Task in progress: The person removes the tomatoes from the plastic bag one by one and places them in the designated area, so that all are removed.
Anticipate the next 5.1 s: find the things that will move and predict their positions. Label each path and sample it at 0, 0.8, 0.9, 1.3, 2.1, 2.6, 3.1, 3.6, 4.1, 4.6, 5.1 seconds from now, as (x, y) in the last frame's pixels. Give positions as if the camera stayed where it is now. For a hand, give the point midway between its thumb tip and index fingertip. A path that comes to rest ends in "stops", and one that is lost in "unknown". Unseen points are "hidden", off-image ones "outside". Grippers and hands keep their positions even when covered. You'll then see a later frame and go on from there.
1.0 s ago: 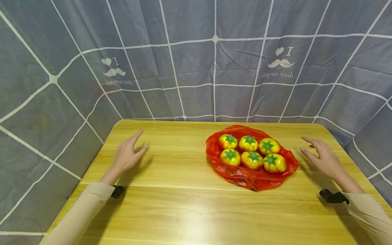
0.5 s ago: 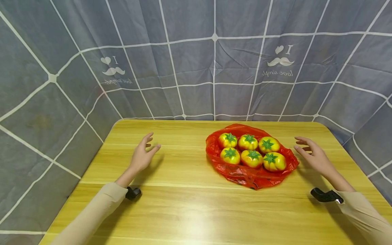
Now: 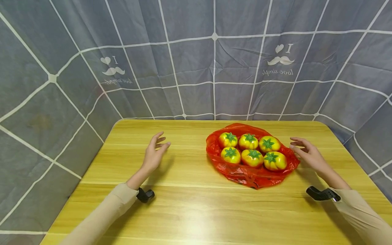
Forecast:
left hand: (164, 138) (188, 133) (191, 133) (199, 135) (217, 140) (222, 144) (225, 148) (227, 151) (228, 153) stops
right hand: (289, 143) (282, 147) stops

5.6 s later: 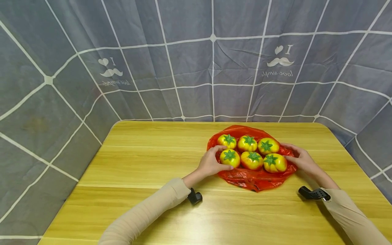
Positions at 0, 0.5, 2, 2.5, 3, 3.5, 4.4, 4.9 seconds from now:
yellow tomato with green top: (230, 159) (229, 158) (226, 156) (220, 152) (210, 145) (196, 142) stops
left hand: (228, 158) (228, 159) (225, 156) (218, 151) (208, 145) (195, 142) (192, 140) (192, 140)

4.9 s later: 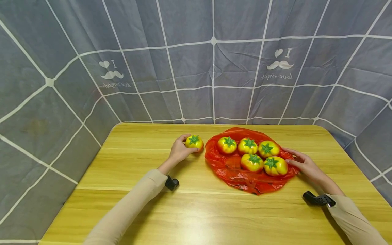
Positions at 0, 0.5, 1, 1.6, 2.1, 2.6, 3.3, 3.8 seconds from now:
left hand: (193, 142) (193, 143) (193, 143) (192, 142) (193, 140) (203, 140) (222, 140) (228, 138)

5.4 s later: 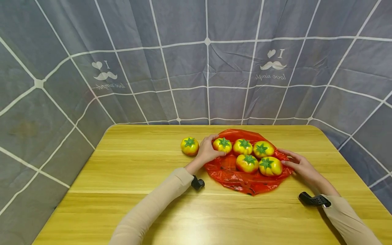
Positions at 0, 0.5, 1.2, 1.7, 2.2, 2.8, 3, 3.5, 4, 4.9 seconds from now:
yellow tomato with green top: (222, 146) (222, 146) (223, 145) (222, 144) (218, 141) (205, 141) (198, 142) (179, 141) (170, 145) (172, 145)
left hand: (220, 144) (220, 145) (220, 144) (219, 143) (215, 140) (202, 142) (195, 142) (176, 142) (167, 145) (169, 144)

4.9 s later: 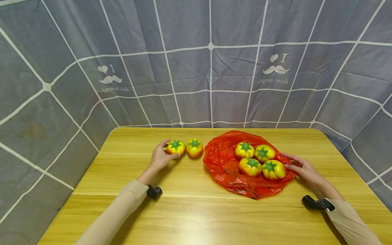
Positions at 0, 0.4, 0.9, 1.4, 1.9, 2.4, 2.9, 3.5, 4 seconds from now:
left hand: (172, 147) (174, 148) (174, 148) (173, 148) (173, 146) (172, 142) (184, 141) (204, 144) (219, 146)

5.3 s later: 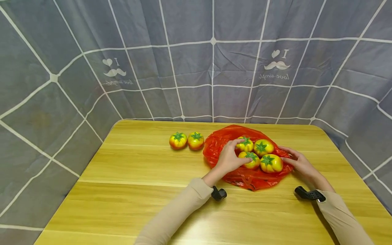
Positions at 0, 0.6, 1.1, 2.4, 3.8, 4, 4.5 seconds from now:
yellow tomato with green top: (249, 160) (248, 160) (249, 160) (248, 159) (229, 151) (224, 150) (208, 150)
left hand: (246, 149) (248, 158) (248, 160) (247, 159) (227, 152) (221, 150) (205, 150)

